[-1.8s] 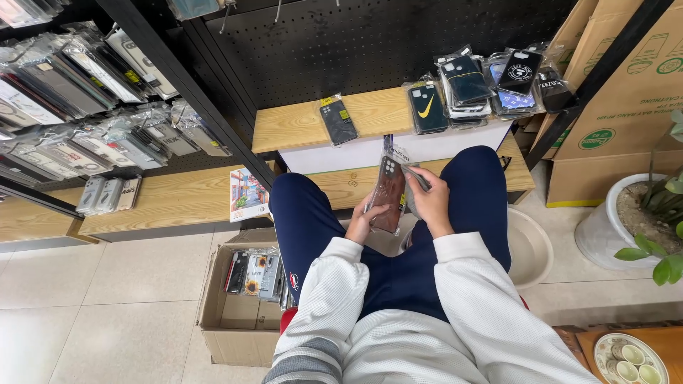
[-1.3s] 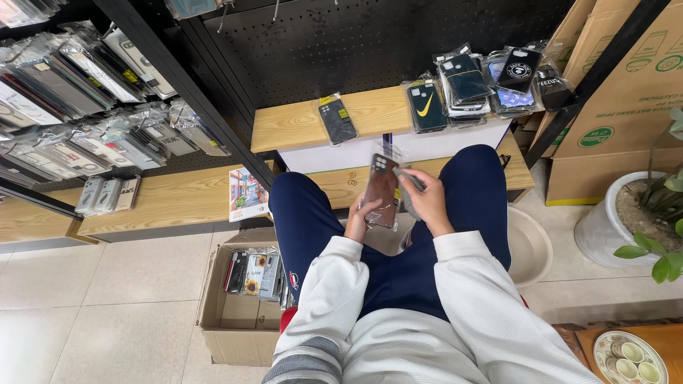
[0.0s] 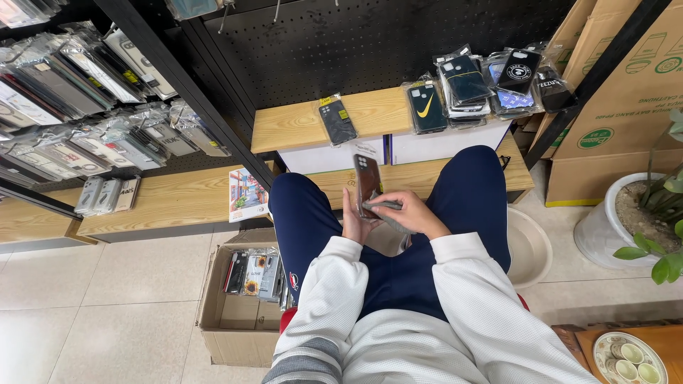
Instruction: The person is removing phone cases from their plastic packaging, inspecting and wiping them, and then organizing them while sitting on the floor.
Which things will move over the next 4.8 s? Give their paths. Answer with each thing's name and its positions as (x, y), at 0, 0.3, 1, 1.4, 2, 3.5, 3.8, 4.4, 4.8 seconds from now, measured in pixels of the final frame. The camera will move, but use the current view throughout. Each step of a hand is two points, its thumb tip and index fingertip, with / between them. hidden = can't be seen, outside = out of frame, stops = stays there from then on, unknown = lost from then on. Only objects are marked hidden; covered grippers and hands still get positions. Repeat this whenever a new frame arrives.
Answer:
brown phone case in plastic sleeve: (368, 186) (377, 191) (365, 186) (356, 181) (366, 184) (350, 183) (358, 183) (374, 186) (390, 195)
small gray wiping cloth: (386, 207) (386, 207) (383, 213) (385, 209) (398, 195) (386, 208) (385, 210) (403, 190) (417, 180)
left hand: (342, 183)/(368, 183) (348, 184)/(373, 183) (334, 186)/(359, 180) (352, 183)/(345, 179) (355, 189)/(357, 185) (343, 183)/(338, 176) (353, 182)/(345, 178) (367, 190)/(361, 177) (384, 202)/(383, 184)
right hand: (374, 210)/(369, 203) (377, 210)/(371, 203) (372, 219)/(367, 213) (375, 214)/(369, 208) (385, 193)/(382, 183) (375, 214)/(369, 207) (374, 216)/(369, 209) (387, 185)/(387, 176) (404, 172)/(404, 165)

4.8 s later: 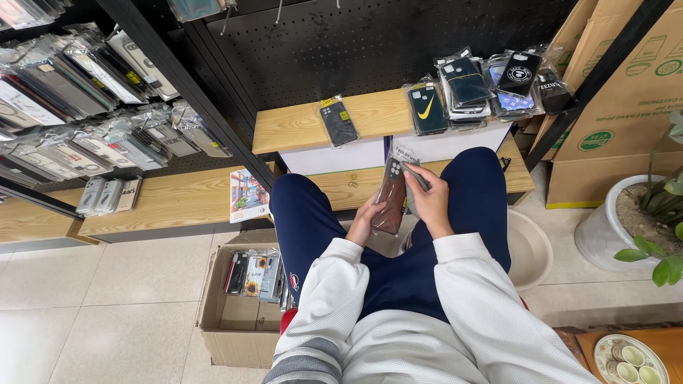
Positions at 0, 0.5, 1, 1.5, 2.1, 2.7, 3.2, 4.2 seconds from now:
brown phone case in plastic sleeve: (391, 196) (394, 201) (389, 192) (384, 190) (373, 185) (373, 187) (389, 201) (361, 185)
small gray wiping cloth: (417, 181) (417, 181) (417, 182) (415, 183) (403, 191) (388, 203) (414, 184) (390, 204)
left hand: (385, 203)/(384, 185) (396, 209)/(396, 192) (383, 196)/(379, 181) (373, 194)/(373, 184) (363, 189)/(361, 179) (362, 188)/(372, 188) (381, 201)/(388, 190) (363, 191)/(357, 184)
right hand: (404, 173)/(405, 166) (404, 174)/(403, 166) (405, 174)/(406, 166) (404, 175)/(403, 167) (392, 187)/(389, 178) (378, 207)/(372, 200) (403, 178)/(399, 170) (379, 208)/(376, 201)

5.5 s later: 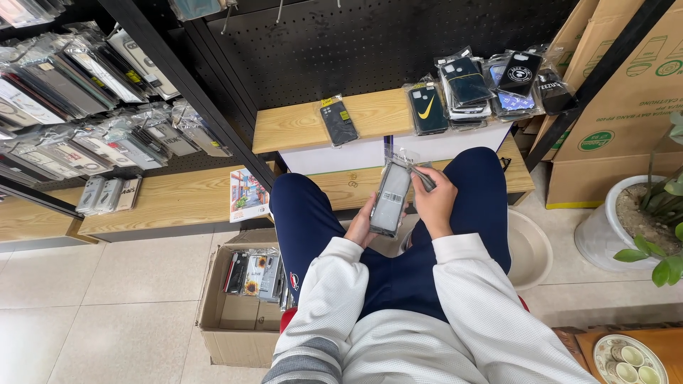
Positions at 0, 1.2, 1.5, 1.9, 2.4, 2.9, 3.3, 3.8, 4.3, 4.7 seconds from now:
brown phone case in plastic sleeve: (391, 198) (360, 186) (376, 190) (384, 195) (385, 199) (379, 194) (391, 205) (393, 207) (384, 199) (382, 198)
small gray wiping cloth: (424, 180) (390, 207) (401, 193) (407, 188) (407, 190) (389, 205) (410, 188) (414, 186) (392, 203) (390, 206)
left hand: (375, 188)/(390, 195) (341, 184)/(355, 184) (359, 187)/(372, 190) (372, 188)/(385, 193) (376, 192)/(384, 194) (361, 191)/(368, 193) (370, 187)/(388, 195) (371, 188)/(389, 196) (357, 187)/(376, 190) (353, 187)/(375, 189)
right hand: (414, 174)/(414, 169) (382, 214)/(377, 208) (388, 195)/(386, 188) (393, 187)/(393, 180) (394, 191)/(392, 182) (380, 211)/(375, 206) (395, 183)/(394, 178) (401, 180)/(400, 175) (378, 209)/(376, 202) (380, 212)/(376, 204)

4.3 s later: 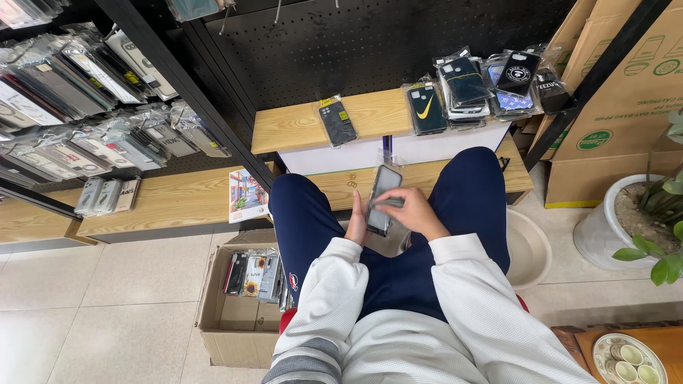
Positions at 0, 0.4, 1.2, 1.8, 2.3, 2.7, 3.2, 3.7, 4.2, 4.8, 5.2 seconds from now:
brown phone case in plastic sleeve: (383, 198) (381, 198) (377, 196) (366, 192) (381, 196) (381, 196) (381, 196) (383, 197) (389, 205) (387, 202) (383, 200)
small gray wiping cloth: (391, 203) (389, 206) (385, 214) (387, 212) (402, 193) (406, 190) (407, 189) (413, 186) (411, 185) (398, 194) (391, 200)
left hand: (356, 187)/(375, 190) (352, 187)/(374, 189) (346, 184)/(368, 184) (351, 183)/(356, 184) (363, 184)/(371, 186) (360, 185)/(368, 185) (361, 188)/(373, 186) (355, 186)/(378, 185) (365, 190)/(391, 193) (354, 189)/(384, 190) (350, 189)/(378, 190)
right hand: (377, 209)/(375, 202) (379, 212)/(375, 204) (376, 223)/(373, 217) (377, 222)/(375, 216) (391, 196)/(389, 188) (392, 193)/(392, 186) (395, 189)/(395, 182) (398, 183)/(400, 177) (394, 180)/(394, 176) (387, 193)/(383, 185) (379, 204)/(376, 197)

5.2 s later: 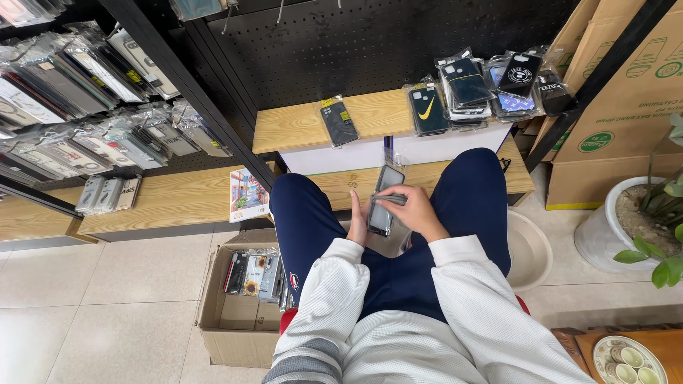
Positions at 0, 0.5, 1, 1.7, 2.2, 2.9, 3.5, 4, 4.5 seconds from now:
brown phone case in plastic sleeve: (384, 199) (381, 196) (369, 190) (373, 191) (385, 197) (388, 197) (388, 202) (388, 204) (392, 207)
small gray wiping cloth: (392, 199) (383, 212) (388, 206) (398, 196) (419, 183) (415, 184) (404, 190) (404, 190) (413, 185)
left hand: (351, 189)/(379, 189) (345, 189)/(374, 187) (350, 185)/(364, 184) (365, 197)/(359, 184) (377, 204)/(375, 187) (382, 203)/(384, 186) (359, 188)/(386, 191) (358, 188)/(388, 193) (362, 190)/(393, 197)
right hand: (380, 204)/(377, 197) (373, 221)/(372, 215) (379, 213)/(375, 207) (386, 198)/(384, 191) (403, 178)/(407, 174) (400, 180)/(404, 175) (389, 191)/(387, 184) (388, 189)/(388, 181) (396, 181)/(398, 176)

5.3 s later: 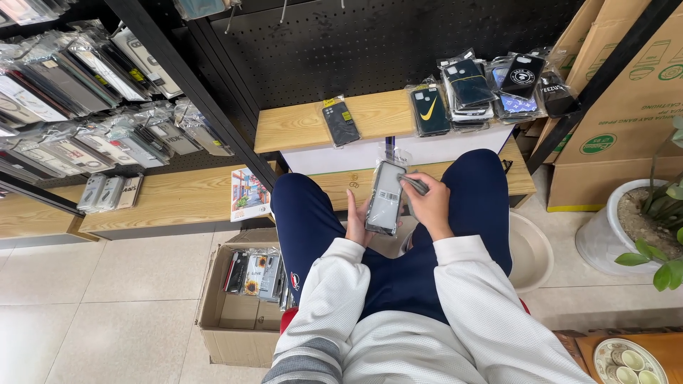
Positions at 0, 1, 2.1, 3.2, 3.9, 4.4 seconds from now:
brown phone case in plastic sleeve: (385, 196) (371, 190) (351, 155) (338, 125) stops
small gray wiping cloth: (415, 186) (396, 204) (410, 194) (415, 166) (417, 148) (421, 144)
left hand: (348, 187)/(383, 187) (360, 186)/(366, 190) (346, 176)/(341, 178) (364, 180)/(351, 176) (378, 198)/(373, 187) (379, 198)/(377, 186)
right hand: (403, 185)/(403, 177) (379, 196)/(379, 191) (416, 172)/(411, 176) (416, 146)/(419, 145) (421, 140)/(427, 120) (424, 140)/(427, 124)

